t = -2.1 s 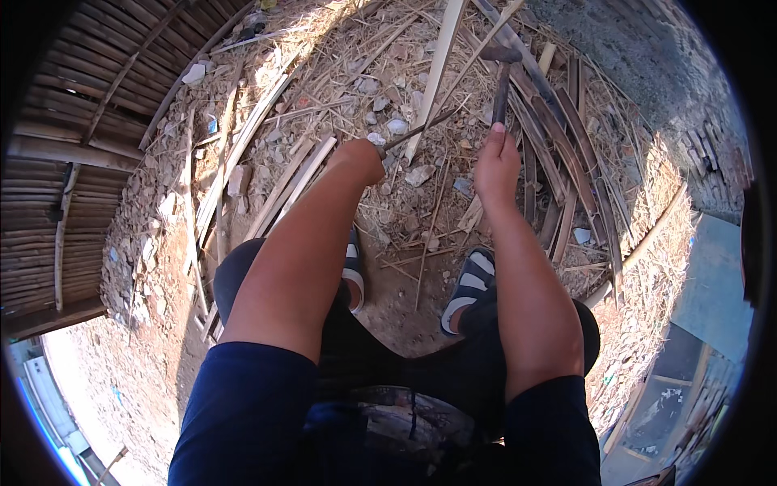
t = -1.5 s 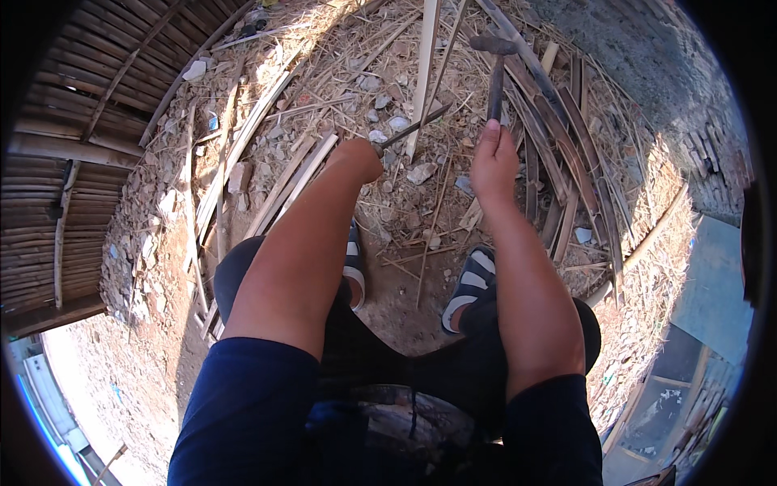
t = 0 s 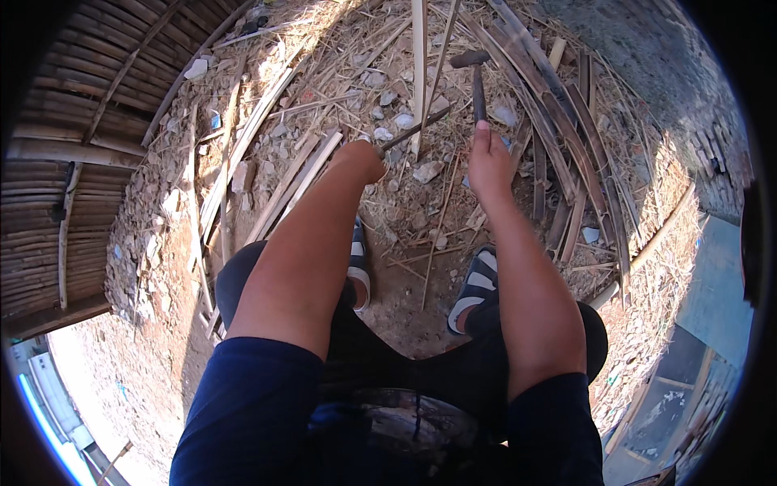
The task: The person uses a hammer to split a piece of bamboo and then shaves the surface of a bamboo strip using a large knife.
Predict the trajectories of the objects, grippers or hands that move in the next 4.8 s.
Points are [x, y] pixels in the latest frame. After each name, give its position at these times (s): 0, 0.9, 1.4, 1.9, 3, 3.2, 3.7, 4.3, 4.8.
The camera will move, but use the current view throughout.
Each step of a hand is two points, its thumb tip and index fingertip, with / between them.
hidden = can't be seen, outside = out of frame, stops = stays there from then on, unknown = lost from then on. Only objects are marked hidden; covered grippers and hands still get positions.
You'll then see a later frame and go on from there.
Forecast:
hammer: [477, 86] [453, 137] [449, 132] [493, 89] [502, 85] [455, 138] [458, 141] [507, 105] [439, 133]
wide bamboo strip: [420, 58] [412, 62] [422, 62] [430, 63] [432, 68] [440, 67] [440, 68] [434, 63] [442, 61]
thin bamboo strip: [442, 56] [433, 58] [444, 61] [449, 62] [454, 65] [468, 65] [467, 65] [454, 61] [460, 60]
left hand: [371, 170]/[379, 161] [370, 174]/[368, 167] [373, 171]/[371, 163] [372, 165]/[375, 160] [376, 169]/[376, 163] [383, 172]/[380, 166] [382, 172]/[384, 165] [395, 161]/[372, 158] [399, 162]/[380, 159]
right hand: [480, 122]/[475, 141] [458, 159]/[463, 178] [463, 153]/[467, 168] [480, 128]/[475, 146] [489, 119]/[480, 138] [457, 161]/[462, 181] [458, 162]/[463, 183] [497, 146]/[493, 157] [446, 161]/[452, 180]

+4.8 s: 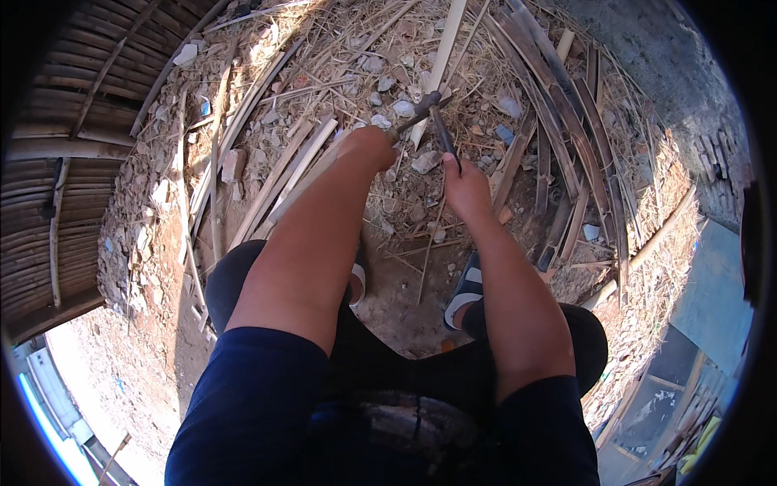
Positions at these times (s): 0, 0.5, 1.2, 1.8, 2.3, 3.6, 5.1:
hammer: [441, 125] [437, 131] [461, 95] [503, 117] [456, 112] [481, 72] [442, 128]
wide bamboo strip: [446, 49] [440, 52] [433, 51] [429, 57] [427, 58] [415, 62] [413, 63]
thin bamboo strip: [465, 49] [461, 49] [456, 41] [450, 53] [447, 54] [434, 58] [433, 57]
left hand: [397, 153]/[377, 149] [394, 158]/[376, 156] [378, 163]/[366, 161] [376, 165]/[365, 160] [374, 167]/[365, 163] [374, 163]/[359, 164] [369, 171]/[360, 168]
right hand: [448, 155]/[453, 175] [443, 161]/[452, 177] [456, 134]/[457, 151] [492, 150]/[485, 167] [462, 138]/[466, 157] [475, 108]/[471, 125] [447, 153]/[453, 170]

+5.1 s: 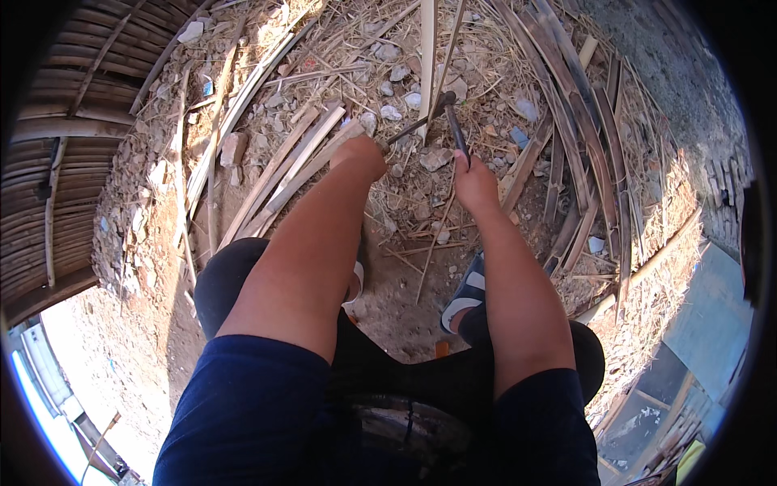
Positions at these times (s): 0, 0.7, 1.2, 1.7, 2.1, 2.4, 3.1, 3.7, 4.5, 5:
hammer: [455, 124] [449, 120] [458, 135] [497, 84] [447, 121] [505, 69] [451, 124] [450, 137] [442, 133] [444, 155]
wide bamboo strip: [429, 52] [424, 52] [423, 53] [419, 59] [417, 55] [413, 57] [427, 56] [415, 57] [397, 57] [411, 59]
thin bamboo strip: [450, 49] [444, 48] [447, 50] [439, 57] [437, 51] [433, 55] [449, 53] [440, 55] [423, 55] [435, 58]
right hand: [458, 151]/[463, 169] [455, 148]/[459, 164] [459, 167]/[466, 184] [495, 118]/[491, 137] [456, 147]/[459, 166] [489, 107]/[480, 127] [459, 154]/[463, 165] [459, 158]/[461, 172] [446, 158]/[449, 179] [450, 182]/[456, 198]

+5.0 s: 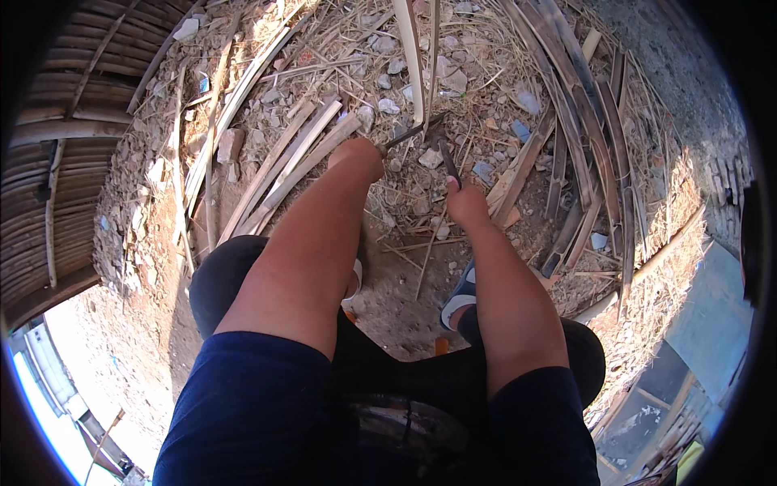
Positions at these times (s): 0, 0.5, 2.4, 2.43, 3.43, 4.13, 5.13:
hammer: [444, 149] [465, 109] [478, 105] [469, 117] [490, 136] [545, 128] hidden
large knife: [407, 134] [407, 134] [409, 136] [411, 138] [428, 146] [456, 147] [484, 162]
wide bamboo strip: [410, 51] [437, 55] [423, 56] [427, 56] [487, 74] [539, 58] [569, 162]
thin bamboo strip: [435, 50] [465, 52] [438, 55] [444, 54] [524, 77] [554, 84] [490, 52]
left hand: [370, 167]/[364, 162] [376, 163]/[365, 159] [372, 168]/[367, 162] [372, 169]/[367, 163] [389, 181]/[379, 180] [403, 186]/[381, 173] [394, 300]/[359, 280]
right hand: [451, 177]/[457, 193] [462, 139]/[461, 160] [471, 137]/[467, 154] [465, 146]/[465, 163] [487, 152]/[473, 176] [550, 138]/[528, 168] [535, 336]/[542, 338]

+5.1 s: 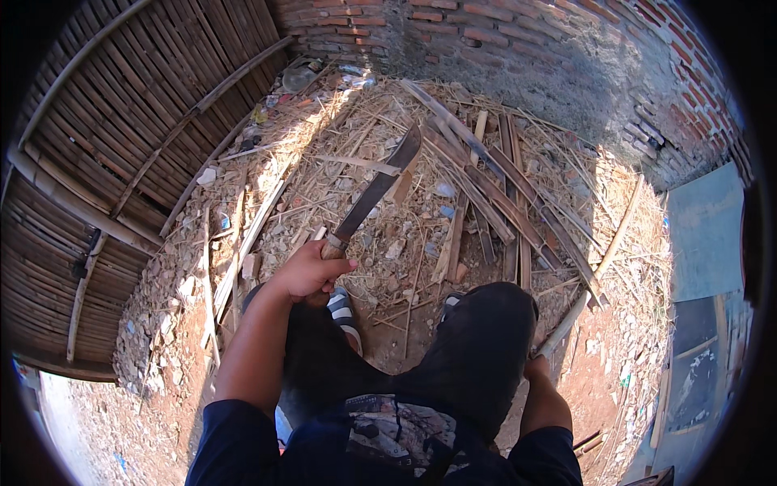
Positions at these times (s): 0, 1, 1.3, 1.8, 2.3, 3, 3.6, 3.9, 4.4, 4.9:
large knife: [370, 198] [438, 206] [436, 200] [458, 195] [513, 136] [587, 158] [616, 169] [566, 143] [517, 150] [596, 165]
wide bamboo strip: [402, 185] [447, 171] [448, 168] [452, 144] [486, 132] [552, 150] [491, 110] [418, 69] [307, 73] [189, 100]
thin bamboo strip: [358, 163] [380, 176] [377, 170] [378, 162] [432, 153] [503, 176] [491, 187] [478, 192] [427, 160] [351, 136]
left hand: [355, 266]/[340, 265] [428, 289]/[425, 277] [441, 278]/[422, 258] [437, 277]/[422, 265] [434, 140]/[415, 120] [531, 156]/[532, 140] [510, 117]/[509, 106] [453, 86]/[445, 75] [343, 73]/[336, 67] [238, 67]/[230, 69]
right hand: [527, 356]/[536, 357] [410, 252]/[404, 261] [419, 250]/[410, 267] [457, 239]/[469, 247] [523, 217]/[524, 213] [581, 229]/[568, 233] [603, 221]/[586, 227] [561, 217]/[563, 224] [545, 222]/[540, 228] [580, 201]/[574, 215]

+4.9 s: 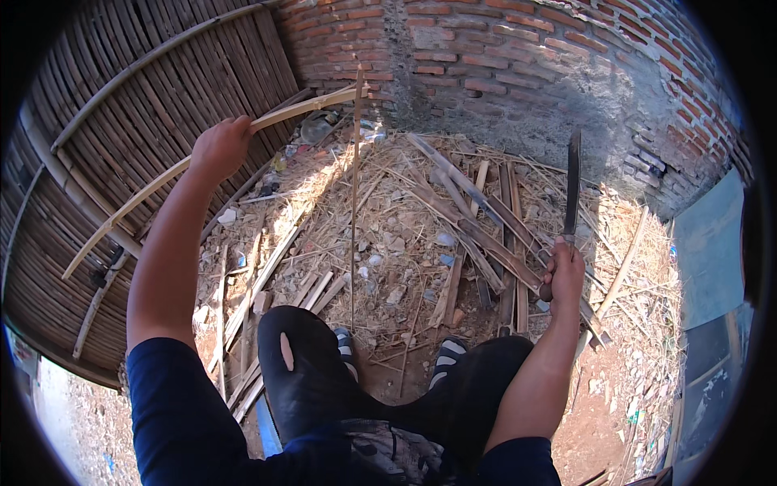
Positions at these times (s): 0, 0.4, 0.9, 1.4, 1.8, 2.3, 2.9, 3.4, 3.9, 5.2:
large knife: [572, 202] [503, 173] [307, 229] [341, 213] [313, 218] [342, 104] [444, 156] [433, 103] [390, 103] [408, 105]
wide bamboo strip: [212, 151] [229, 160] [207, 176] [203, 195] [192, 187] [134, 174] [223, 188] [307, 163] [368, 191] [376, 215]
thin bamboo strip: [354, 188] [365, 185] [342, 176] [355, 176] [361, 182] [384, 244] stops
left hand: [252, 127]/[246, 127] [250, 159]/[236, 140] [213, 190]/[200, 180] [209, 211]/[192, 193] [195, 201]/[174, 198] [177, 146]/[155, 155] [227, 205]/[210, 201] [325, 198]/[309, 194] [384, 241]/[366, 227] outside
right hand: [556, 239]/[553, 253] [494, 236]/[499, 228] [351, 282]/[352, 287] [377, 279]/[381, 276] [378, 244]/[391, 215] [393, 139]/[423, 120] [459, 205]/[477, 212] [444, 171]/[438, 186] [359, 199]/[385, 175] [373, 197]/[400, 193]

